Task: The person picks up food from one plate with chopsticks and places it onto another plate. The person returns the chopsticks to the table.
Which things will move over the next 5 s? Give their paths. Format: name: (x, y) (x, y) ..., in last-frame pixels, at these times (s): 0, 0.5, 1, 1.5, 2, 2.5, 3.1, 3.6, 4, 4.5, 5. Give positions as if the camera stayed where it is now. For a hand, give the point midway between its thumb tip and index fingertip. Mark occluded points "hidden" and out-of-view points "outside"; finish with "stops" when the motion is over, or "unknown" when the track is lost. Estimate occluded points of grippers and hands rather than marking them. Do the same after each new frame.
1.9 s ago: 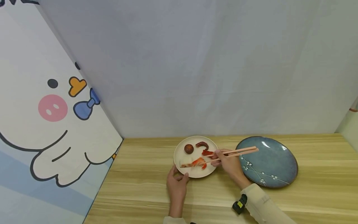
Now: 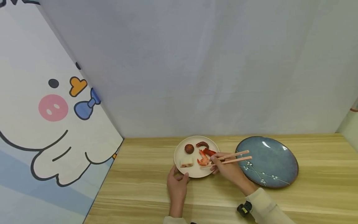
pair of pink chopsticks: (228, 159) (230, 152) (225, 151) (221, 148) (220, 148) (220, 150) (217, 152) (217, 150) (217, 151) (223, 152) (227, 154)
right hand: (206, 156) (210, 151) (206, 152) (203, 150) (201, 150) (201, 151) (199, 152) (200, 150) (201, 150) (205, 150) (209, 149)

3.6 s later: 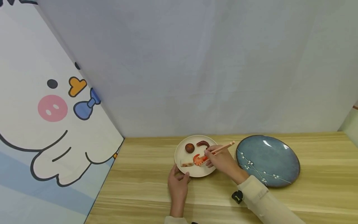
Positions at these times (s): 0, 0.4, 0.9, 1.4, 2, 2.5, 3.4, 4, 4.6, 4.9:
pair of pink chopsticks: (218, 151) (218, 152) (223, 153) (228, 155) (231, 156) (235, 156) (239, 155) (246, 155) (252, 156) (257, 156)
orange shrimp: (199, 160) (197, 162) (198, 161) (198, 160) (199, 158) (199, 157) (202, 154) (208, 153) (212, 151) (216, 149)
right hand: (201, 151) (201, 151) (205, 150) (210, 150) (213, 149) (215, 149) (219, 148) (225, 147) (231, 146) (235, 146)

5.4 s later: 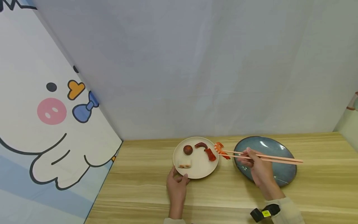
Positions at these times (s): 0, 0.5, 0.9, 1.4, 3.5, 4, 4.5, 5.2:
pair of pink chopsticks: (260, 157) (268, 158) (274, 158) (281, 159) hidden (315, 164) stops
orange shrimp: (220, 149) (226, 148) (231, 148) (239, 146) hidden (270, 146) (272, 147) (273, 148)
right hand: (239, 146) (245, 147) (250, 146) (258, 147) unknown

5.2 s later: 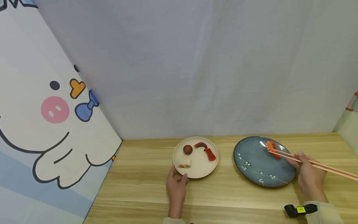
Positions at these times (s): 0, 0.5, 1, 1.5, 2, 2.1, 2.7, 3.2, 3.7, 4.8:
right hand: (289, 148) (288, 148) (288, 148) (287, 148) (286, 148) (286, 148) (285, 148) (284, 148) (284, 148) (282, 145)

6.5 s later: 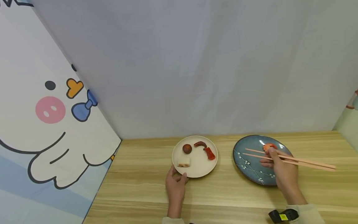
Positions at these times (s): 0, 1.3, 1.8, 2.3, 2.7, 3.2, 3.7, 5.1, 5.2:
pair of pink chopsticks: (289, 159) (276, 160) (274, 161) (270, 162) (265, 162) (260, 162) (255, 164) (236, 166) (235, 167)
right hand: (259, 147) (249, 148) (246, 148) (241, 150) (238, 150) (234, 151) (230, 152) (215, 156) (214, 157)

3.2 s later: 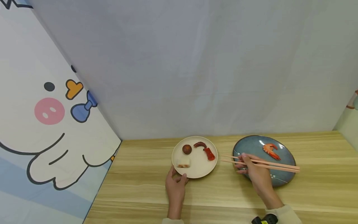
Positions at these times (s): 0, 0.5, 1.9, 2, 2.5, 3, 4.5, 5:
pair of pink chopsticks: (260, 163) (255, 165) (236, 166) (235, 167) (231, 168) (226, 166) (216, 163) (213, 162)
right hand: (234, 151) (230, 152) (215, 157) (214, 157) (210, 158) (205, 157) (198, 154) (195, 153)

